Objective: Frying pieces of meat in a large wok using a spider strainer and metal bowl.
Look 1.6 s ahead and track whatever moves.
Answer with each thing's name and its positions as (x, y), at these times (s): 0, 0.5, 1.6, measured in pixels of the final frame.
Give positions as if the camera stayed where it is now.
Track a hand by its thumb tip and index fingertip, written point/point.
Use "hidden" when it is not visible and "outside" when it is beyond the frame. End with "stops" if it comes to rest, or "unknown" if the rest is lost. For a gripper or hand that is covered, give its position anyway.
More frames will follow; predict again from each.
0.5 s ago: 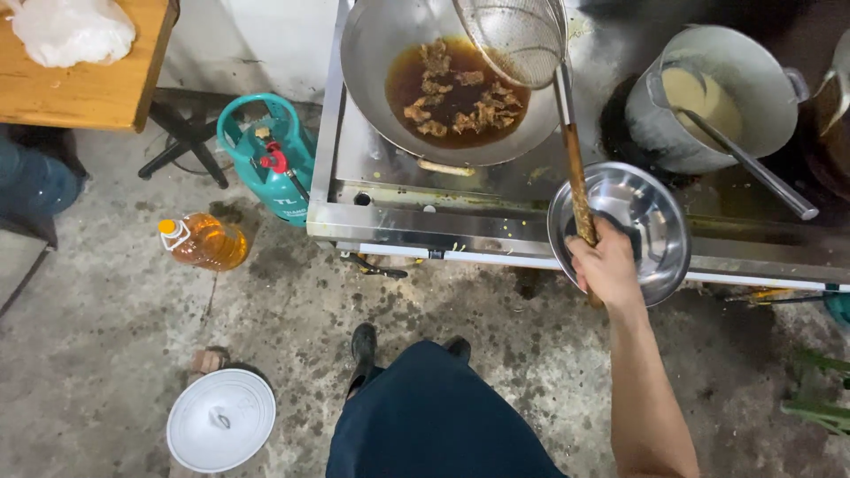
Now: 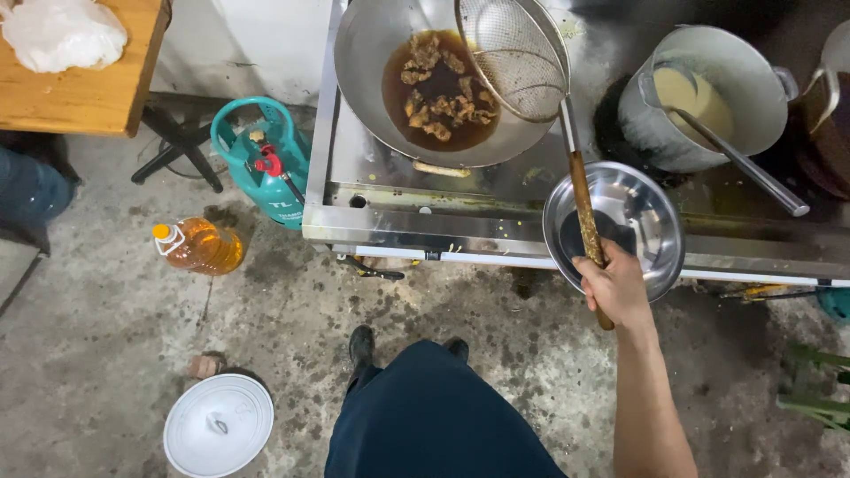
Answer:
spider strainer with wooden handle: (567, 122) (570, 106) (515, 129)
right hand: (577, 259)/(578, 245) (557, 232)/(563, 235) (563, 246)/(545, 242)

